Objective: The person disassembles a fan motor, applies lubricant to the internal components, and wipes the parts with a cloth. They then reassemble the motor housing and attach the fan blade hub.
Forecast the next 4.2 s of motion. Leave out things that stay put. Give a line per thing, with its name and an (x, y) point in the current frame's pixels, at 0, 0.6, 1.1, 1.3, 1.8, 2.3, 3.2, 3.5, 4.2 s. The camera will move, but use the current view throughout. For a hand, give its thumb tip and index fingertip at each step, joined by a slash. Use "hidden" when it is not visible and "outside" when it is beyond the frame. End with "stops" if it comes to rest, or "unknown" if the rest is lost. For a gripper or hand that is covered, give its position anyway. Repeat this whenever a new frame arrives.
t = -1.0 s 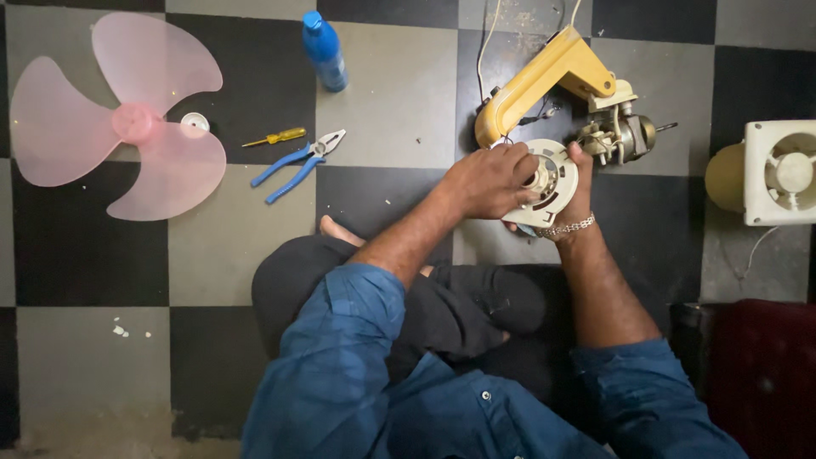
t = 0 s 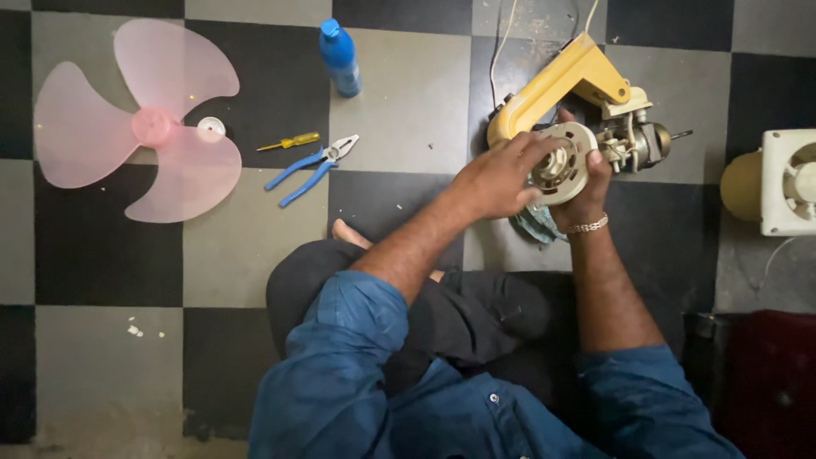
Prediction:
round white slotted motor cover: (560, 163) (555, 161) (532, 172) (537, 163) (530, 163) (524, 168) (515, 172) (518, 168) (519, 178)
white plastic ring nut: (551, 163) (544, 159) (516, 169) (520, 157) (512, 153) (508, 159) hidden hidden (411, 151)
left hand: (557, 187)/(551, 138) (527, 149)/(508, 132) (511, 144)/(497, 124) (522, 148)/(514, 143) (518, 160)/(510, 160) (519, 159)/(508, 147) (506, 144)/(501, 129) (478, 135)/(459, 131) (507, 139)/(516, 141)
right hand: (595, 151)/(561, 114) (592, 148)/(554, 115) (553, 166)/(528, 124) (555, 152)/(544, 118) (536, 150)/(533, 119) (545, 149)/(523, 122) (534, 147)/(504, 134) (551, 144)/(519, 125) (568, 144)/(525, 130)

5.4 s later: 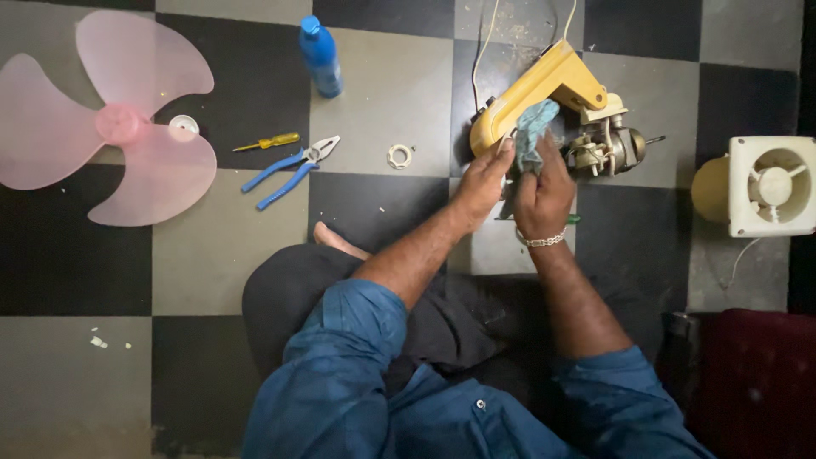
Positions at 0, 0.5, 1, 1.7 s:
round white slotted motor cover: (506, 148) (530, 147) (515, 149) (526, 140)
blue-green cloth: (534, 133) (554, 135) (544, 143) (546, 153)
left hand: (508, 146)/(525, 140) (529, 165)/(534, 139) (524, 154)/(527, 140) (513, 141)/(529, 133)
right hand: (537, 170)/(544, 131) (554, 153)/(561, 139) (546, 169)/(547, 159) (557, 143)/(560, 145)

